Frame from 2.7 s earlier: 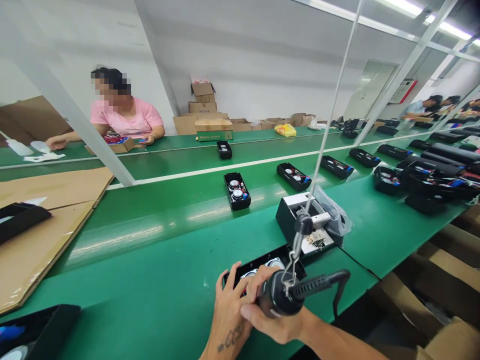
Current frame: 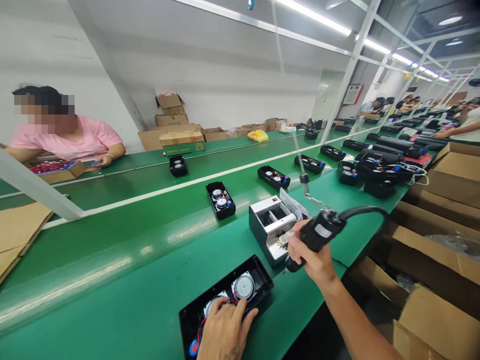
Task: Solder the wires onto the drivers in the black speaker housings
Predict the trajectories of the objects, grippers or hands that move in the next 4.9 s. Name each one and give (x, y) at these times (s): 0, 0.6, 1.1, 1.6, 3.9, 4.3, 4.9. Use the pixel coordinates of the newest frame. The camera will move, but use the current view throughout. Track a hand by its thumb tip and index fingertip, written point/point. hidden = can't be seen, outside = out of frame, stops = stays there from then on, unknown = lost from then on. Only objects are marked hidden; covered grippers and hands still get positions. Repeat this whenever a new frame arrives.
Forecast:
black hanging electric screwdriver: (315, 236) (330, 224) (316, 241) (292, 258) (293, 234) stops
black speaker housing with two drivers: (227, 303) (225, 299) (222, 304) (217, 299) (100, 237) stops
black speaker housing with two drivers: outside outside outside outside outside outside (185, 329)
left hand: (251, 307)/(246, 306) (251, 306)/(245, 309) (253, 307)/(245, 308) (252, 306)/(245, 312) (129, 277)/(127, 259) unknown
right hand: (290, 236)/(294, 230) (303, 218)/(311, 217) (291, 242)/(294, 236) (265, 268)/(268, 261) unknown

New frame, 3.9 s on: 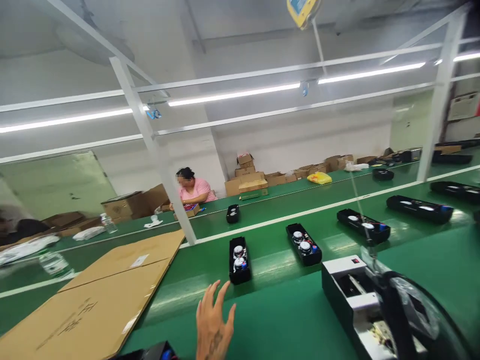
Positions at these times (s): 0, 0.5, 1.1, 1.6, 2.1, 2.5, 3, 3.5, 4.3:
black speaker housing with two drivers: (152, 353) outside outside outside outside outside outside outside (293, 353)

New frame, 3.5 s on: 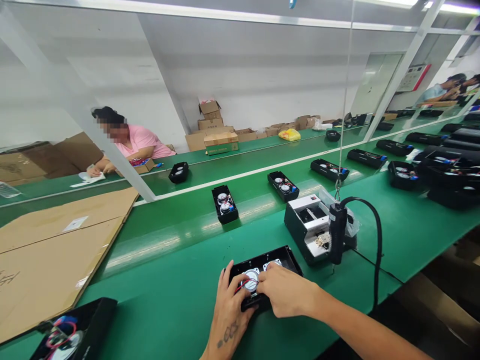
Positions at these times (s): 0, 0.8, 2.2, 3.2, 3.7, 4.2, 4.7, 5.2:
black hanging electric screwdriver: (337, 232) (337, 232) (337, 232) (375, 219) (355, 221) (346, 258) (302, 268) (296, 270)
black speaker housing with two drivers: (263, 278) (259, 269) (265, 269) hidden hidden (271, 282) stops
left hand: (247, 298)/(251, 294) (256, 293)/(247, 288) (254, 298)/(246, 291) unknown
right hand: (271, 302)/(264, 300) (263, 289)/(257, 279) (266, 284)/(253, 266) (346, 211)/(352, 212) (325, 224)/(332, 226) (315, 267)/(310, 259) (274, 278)/(277, 272) (266, 281)/(271, 273)

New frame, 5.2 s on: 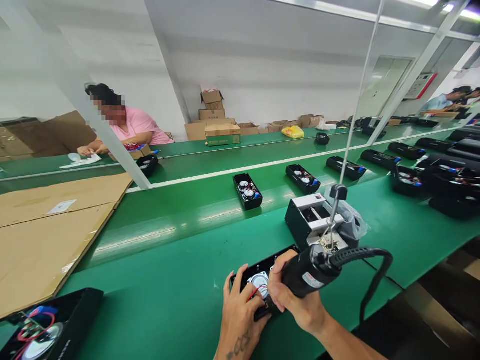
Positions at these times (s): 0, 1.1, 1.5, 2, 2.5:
black hanging electric screwdriver: (306, 273) (291, 297) (354, 268) (379, 220) (380, 261)
left hand: (265, 304)/(265, 301) (263, 300)/(268, 289) (257, 307)/(257, 306) (283, 300)/(274, 282) (288, 292)/(281, 284)
right hand: (272, 284)/(277, 275) (260, 308)/(268, 303) (313, 265)/(319, 243) (344, 219)/(351, 218) (343, 264)/(340, 255)

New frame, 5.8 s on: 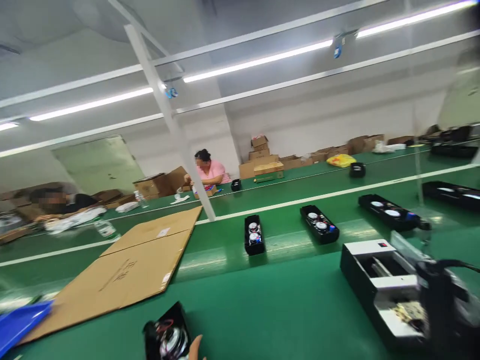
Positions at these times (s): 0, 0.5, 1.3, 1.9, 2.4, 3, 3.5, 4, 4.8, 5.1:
black hanging electric screwdriver: (439, 305) (439, 305) (439, 305) (439, 305) (439, 305) (439, 305) (439, 305) (439, 305) (434, 301) (451, 316)
black speaker housing with two drivers: (222, 344) (311, 346) (319, 339) (324, 337) (325, 336) (319, 322) (319, 319) (319, 316) (324, 342) (324, 337)

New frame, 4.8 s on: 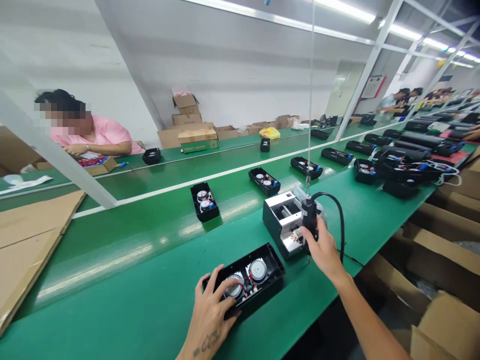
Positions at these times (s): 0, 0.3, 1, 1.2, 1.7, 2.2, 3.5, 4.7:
black hanging electric screwdriver: (309, 225) (314, 230) (330, 216) (334, 212) (314, 246) (268, 271) (327, 214) (340, 259)
black speaker housing with two drivers: (245, 282) (244, 279) (254, 280) (254, 280) (255, 282) (249, 285) stops
left hand: (233, 305)/(236, 304) (231, 303)/(235, 303) (240, 306)/(245, 302) (242, 304)/(246, 302) (246, 309)/(249, 305) (248, 305)/(253, 299) (264, 305)/(256, 293) (266, 301)/(268, 295)
right hand: (304, 228)/(311, 216) (304, 227)/(308, 225) (306, 219)/(310, 208) (309, 211)/(316, 208) (283, 256)/(284, 247) (239, 288)/(243, 275) (303, 214)/(311, 213) (317, 264)/(314, 260)

